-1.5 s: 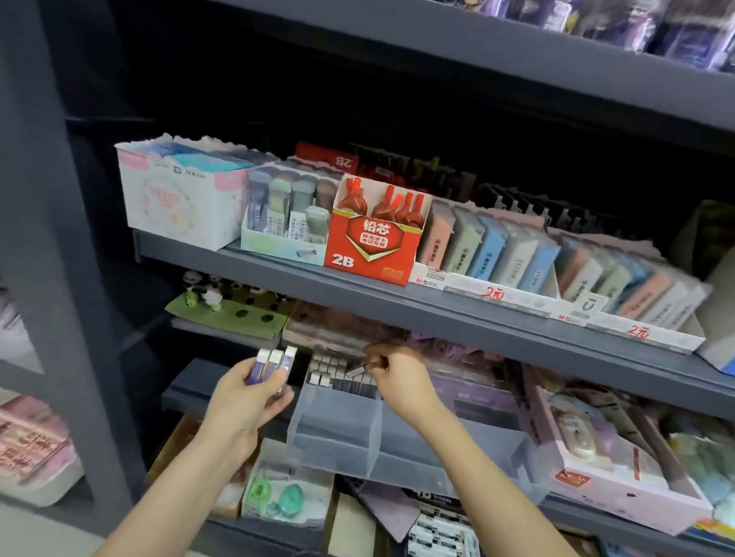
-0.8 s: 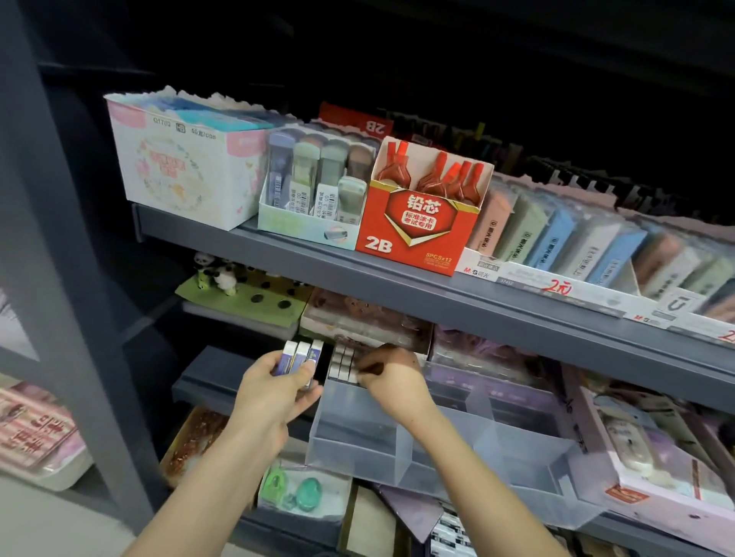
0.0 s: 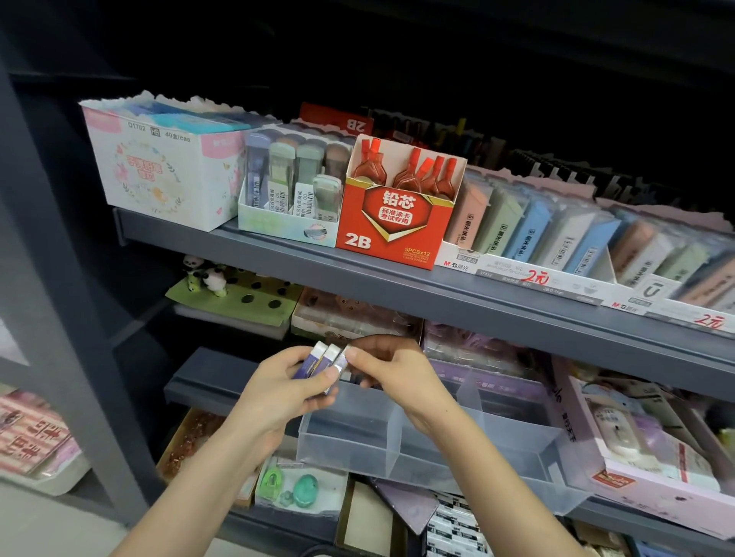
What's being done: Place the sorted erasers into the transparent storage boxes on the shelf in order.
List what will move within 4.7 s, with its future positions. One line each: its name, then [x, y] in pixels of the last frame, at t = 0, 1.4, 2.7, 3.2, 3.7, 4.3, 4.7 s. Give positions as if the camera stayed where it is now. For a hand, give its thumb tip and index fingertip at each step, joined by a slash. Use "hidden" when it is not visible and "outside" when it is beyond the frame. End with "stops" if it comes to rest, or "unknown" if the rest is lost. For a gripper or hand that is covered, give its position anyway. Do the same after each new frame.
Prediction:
bunch of purple-sleeved erasers: [320, 361] [318, 358] [324, 359] [322, 358] [353, 362] [365, 361] hidden
purple-sleeved eraser: [341, 361] [363, 365] hidden hidden hidden hidden hidden
left hand: [338, 369]/[338, 360] [330, 362]/[327, 359] [330, 360]/[329, 348] [329, 363]/[329, 351] [355, 370]/[356, 355] [380, 366]/[373, 361] [380, 372]/[381, 367]
right hand: [346, 348]/[343, 352] [368, 362]/[357, 356] [372, 374]/[359, 364] [373, 363]/[358, 358] [375, 358]/[371, 348] [395, 366]/[394, 355] [375, 371]/[373, 363]

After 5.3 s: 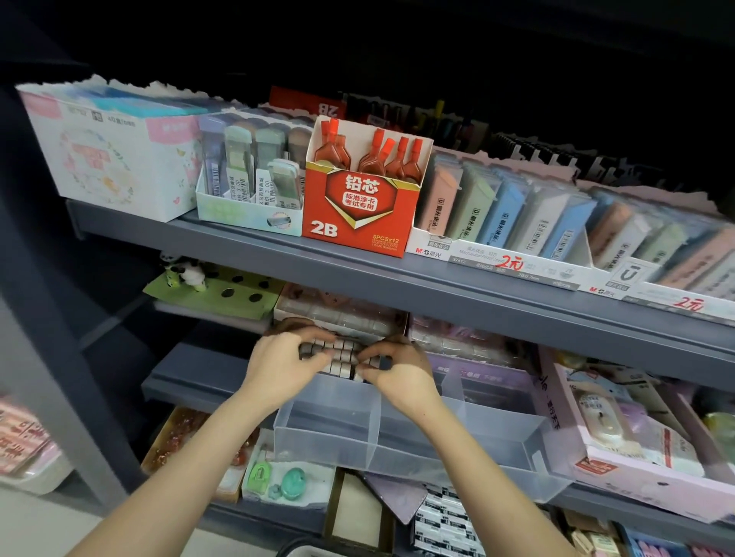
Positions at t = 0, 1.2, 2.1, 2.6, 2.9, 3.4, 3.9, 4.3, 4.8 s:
bunch of purple and yellow erasers: hidden outside outside [351, 526] [344, 453] [334, 332] [340, 330] [341, 331] [336, 333]
purple-sleeved eraser: hidden hidden hidden outside [384, 492] [394, 355] [374, 342] [369, 356] [371, 363]
left hand: [334, 348]/[340, 337] outside outside [376, 550]/[382, 516] [371, 474]/[375, 453] [352, 346]/[354, 336] stops
right hand: [355, 364]/[354, 355] outside outside outside/[377, 522] [401, 493]/[395, 467] [397, 344]/[394, 340] [370, 345]/[376, 334] [365, 358]/[369, 346] [360, 367]/[357, 353]

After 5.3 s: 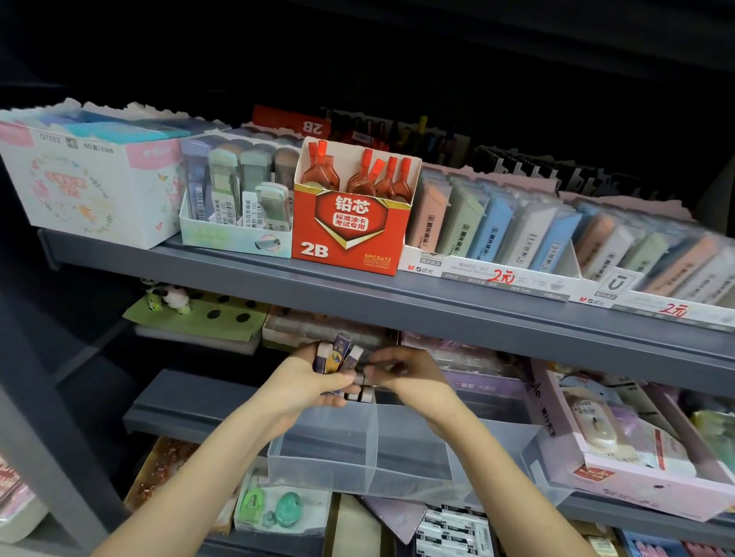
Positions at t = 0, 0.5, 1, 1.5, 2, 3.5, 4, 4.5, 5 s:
bunch of purple and yellow erasers: [336, 356] [338, 349] [347, 357] [340, 354] [343, 356] [244, 393] [250, 379] [263, 371] [267, 368]
purple-sleeved eraser: [351, 358] [398, 362] [392, 372] [375, 371] [370, 380] hidden hidden hidden hidden
purple-sleeved eraser: hidden hidden hidden hidden hidden [350, 382] [305, 376] [296, 381] hidden
left hand: [354, 375]/[354, 360] [356, 360]/[354, 351] [376, 380]/[350, 354] [365, 378]/[344, 349] [367, 373]/[346, 350] [274, 394]/[277, 389] [254, 393]/[251, 387] [272, 378]/[270, 367] [275, 375]/[269, 363]
right hand: [360, 371]/[362, 362] [406, 345]/[399, 358] [405, 360]/[402, 356] [381, 354]/[375, 347] [373, 385]/[361, 381] [341, 385]/[349, 373] [305, 354]/[314, 364] [288, 374]/[290, 376] [288, 398]/[289, 386]

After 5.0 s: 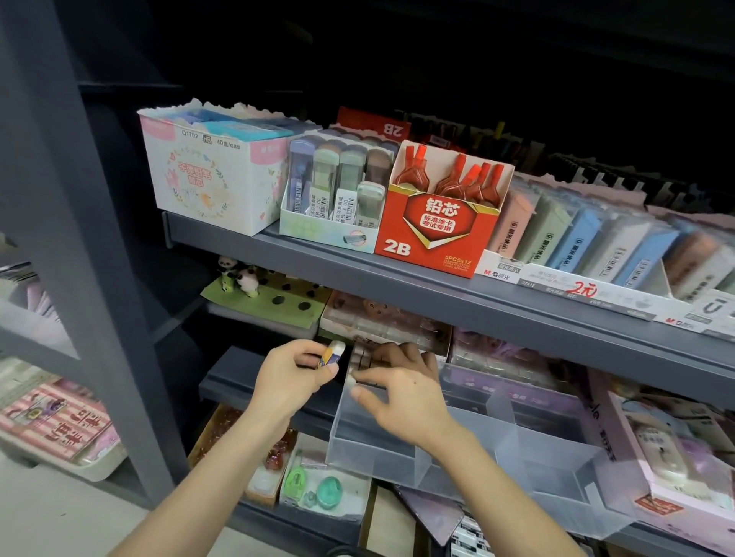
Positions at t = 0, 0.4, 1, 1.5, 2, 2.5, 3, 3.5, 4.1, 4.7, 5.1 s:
bunch of purple and yellow erasers: [331, 355] [361, 362] [357, 370] [357, 380] hidden hidden hidden hidden hidden hidden hidden
bunch of purple and yellow erasers: hidden hidden hidden hidden outside outside outside outside outside [323, 369] [323, 359]
purple-sleeved eraser: hidden hidden hidden hidden hidden hidden hidden hidden outside [400, 376] [378, 367]
left hand: [337, 362]/[333, 351] [361, 379]/[366, 357] [354, 373]/[355, 357] [350, 375]/[355, 357] [315, 504]/[325, 482] outside outside outside outside/[438, 494] [328, 368]/[332, 340] [333, 360]/[330, 331]
right hand: [351, 386]/[347, 375] [367, 358]/[360, 353] [368, 366]/[367, 361] [374, 387]/[361, 363] outside outside outside outside outside/[452, 537] [406, 363]/[406, 379] [373, 352]/[380, 356]

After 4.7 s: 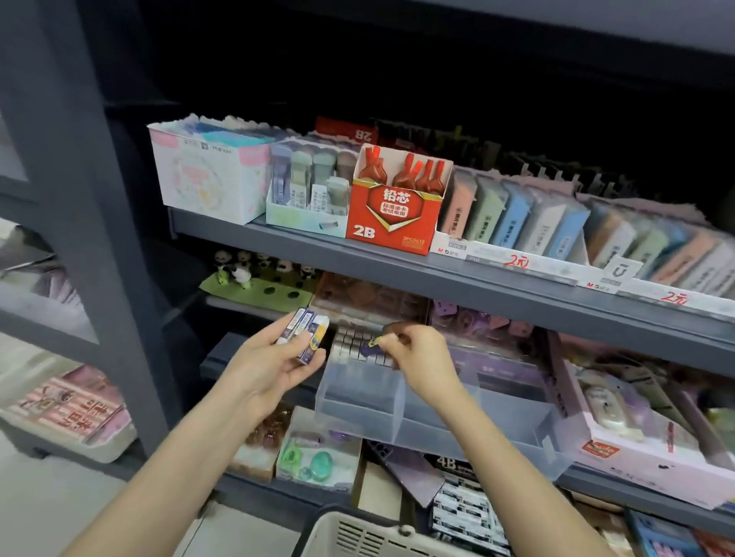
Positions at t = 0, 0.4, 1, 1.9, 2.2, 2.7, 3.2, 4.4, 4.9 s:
bunch of purple and yellow erasers: [304, 332] [306, 328] [320, 329] [317, 324] [318, 323] [321, 325] [347, 332] [355, 332] [335, 332]
purple-sleeved eraser: [376, 346] [358, 341] hidden hidden hidden hidden hidden hidden hidden
purple-sleeved eraser: [315, 339] [319, 338] [332, 340] [381, 346] [373, 347] [359, 357] hidden hidden hidden
purple-sleeved eraser: hidden hidden hidden hidden hidden hidden [352, 337] [384, 350] [377, 354]
left hand: [311, 337]/[314, 314] [316, 333]/[313, 309] [330, 333]/[327, 315] [330, 332]/[329, 316] [329, 330]/[327, 315] [332, 326]/[328, 315] [356, 339]/[364, 319] [355, 328]/[361, 324] [327, 326]/[340, 324]
right hand: [380, 334]/[381, 349] [352, 328]/[360, 333] [350, 340]/[356, 344] [382, 332]/[390, 323] [370, 332]/[376, 322] [354, 345]/[357, 347] [360, 331]/[360, 328] [389, 346]/[381, 343] [375, 344]/[376, 336]

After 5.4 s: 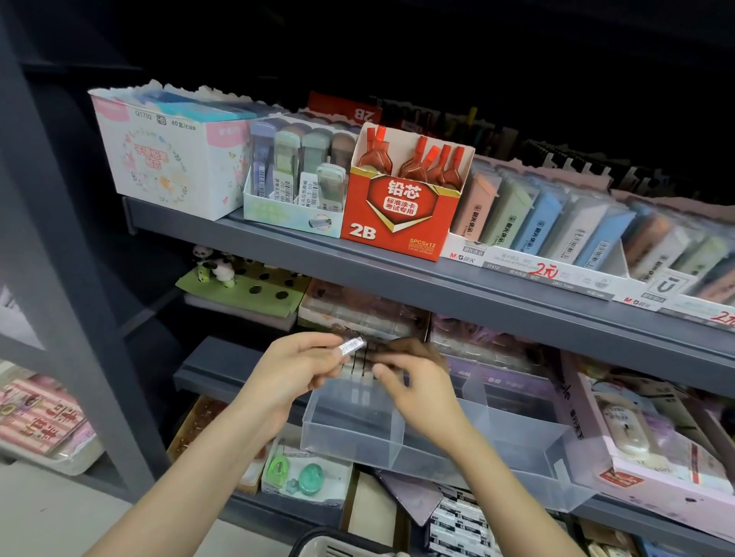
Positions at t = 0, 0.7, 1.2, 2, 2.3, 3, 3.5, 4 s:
bunch of purple and yellow erasers: [350, 347] [407, 358] [384, 363] [385, 380] stops
left hand: [340, 353]/[346, 340] [338, 353]/[339, 336] [348, 380]/[360, 355] [306, 449]/[307, 430] outside outside stops
right hand: [374, 359]/[366, 352] [407, 357]/[411, 337] [375, 355]/[389, 343] [436, 545]/[427, 544] outside outside outside outside

